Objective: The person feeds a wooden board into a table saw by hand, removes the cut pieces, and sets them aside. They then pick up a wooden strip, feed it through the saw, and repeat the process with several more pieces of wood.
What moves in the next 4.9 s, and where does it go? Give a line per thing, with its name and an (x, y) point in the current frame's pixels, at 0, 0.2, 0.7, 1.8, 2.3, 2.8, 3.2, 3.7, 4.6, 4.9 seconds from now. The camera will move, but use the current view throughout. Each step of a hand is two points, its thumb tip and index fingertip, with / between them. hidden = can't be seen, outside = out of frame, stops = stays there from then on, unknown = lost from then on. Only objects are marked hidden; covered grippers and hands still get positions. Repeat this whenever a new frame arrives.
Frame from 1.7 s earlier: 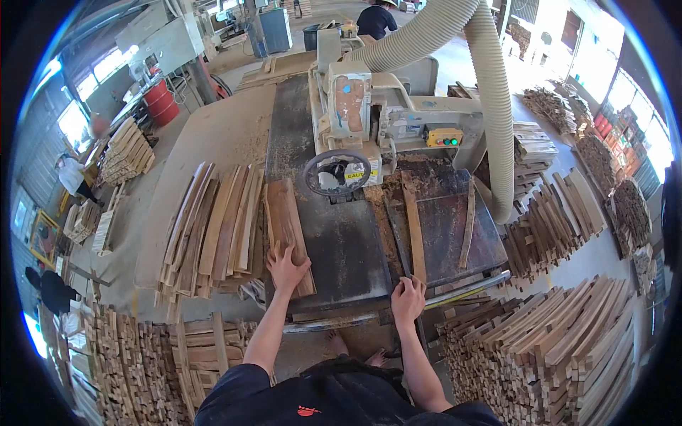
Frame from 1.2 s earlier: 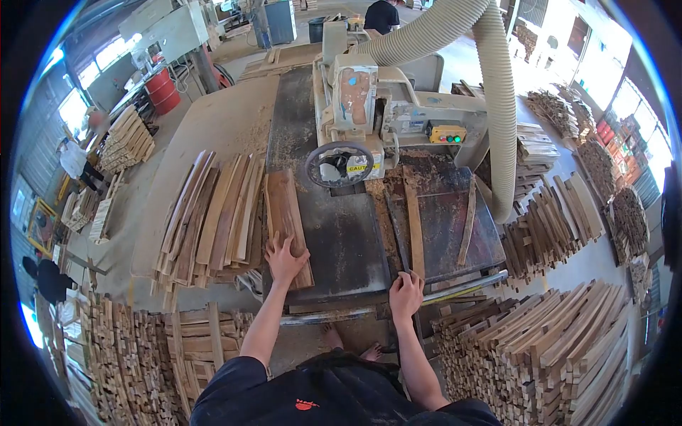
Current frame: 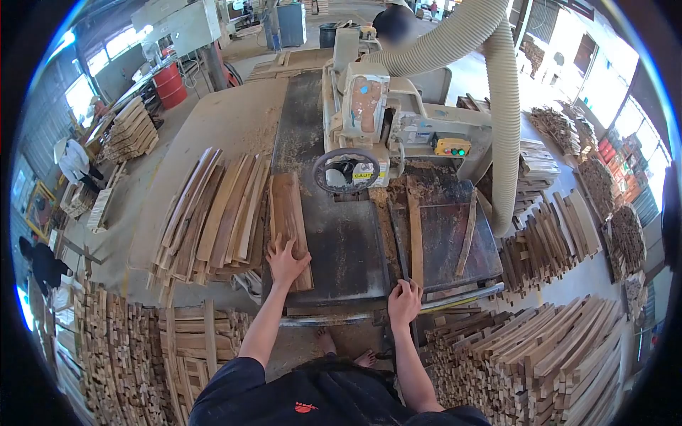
wide brown wooden board with a rough edge: (290, 229) (290, 229) (288, 231) (275, 267) (298, 266) (350, 264) (352, 264) (352, 263) (348, 266) (347, 265)
left hand: (308, 256)/(294, 238) (307, 255)/(293, 237) (308, 256)/(293, 240) (296, 290)/(313, 285) (294, 302)/(298, 301) (338, 306)/(329, 288) (336, 303)/(329, 287) (335, 301)/(329, 287) (310, 279)/(308, 270) (331, 336)/(339, 320)
right hand: (401, 285)/(401, 282) (401, 286)/(401, 282) (400, 286)/(400, 281) (301, 354)/(299, 347) (318, 326)/(321, 327) (342, 305)/(344, 293) (344, 301)/(345, 292) stops

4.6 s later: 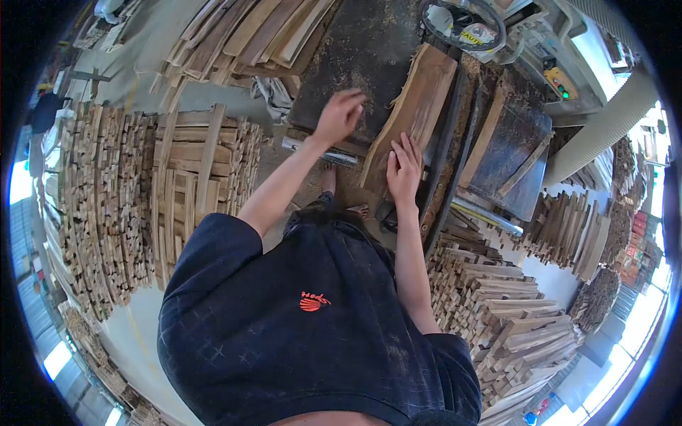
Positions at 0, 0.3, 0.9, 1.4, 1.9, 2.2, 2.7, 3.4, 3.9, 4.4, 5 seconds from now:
wide brown wooden board with a rough edge: (413, 117) (413, 115) (413, 115) (414, 119) (418, 116) (426, 123) (434, 109) stops
left hand: (361, 111)/(363, 99) (350, 182)/(368, 169) (268, 160)/(258, 150) (281, 142)/(270, 126) (359, 135)/(352, 126) (405, 145)/(407, 127) (425, 129)/(419, 102) stops
right hand: (395, 151)/(394, 142) (397, 152)/(396, 142) (397, 152)/(396, 142) (397, 152)/(396, 143) (399, 154)/(399, 143) (403, 173)/(413, 152) (407, 155)/(415, 144) (391, 163)/(407, 152) unknown

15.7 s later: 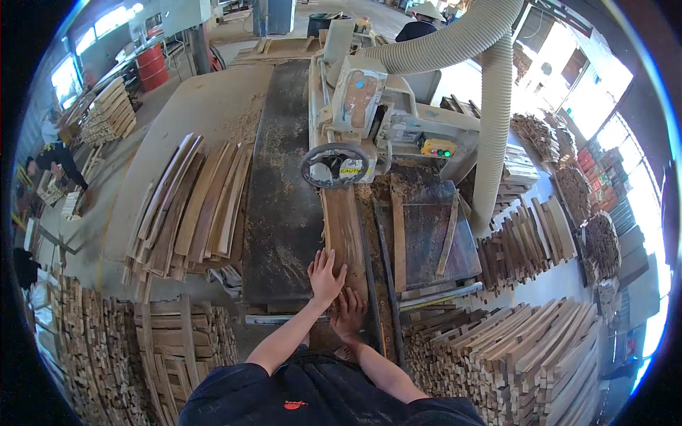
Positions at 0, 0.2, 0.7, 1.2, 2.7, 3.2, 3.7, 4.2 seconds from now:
wide brown wooden board with a rough edge: (343, 248) (343, 248) (343, 248) (344, 248) (346, 262) stops
left hand: (344, 265)/(332, 248) (344, 265)/(332, 248) (344, 266)/(332, 249) (344, 265)/(332, 249) (333, 331)/(334, 278) unknown

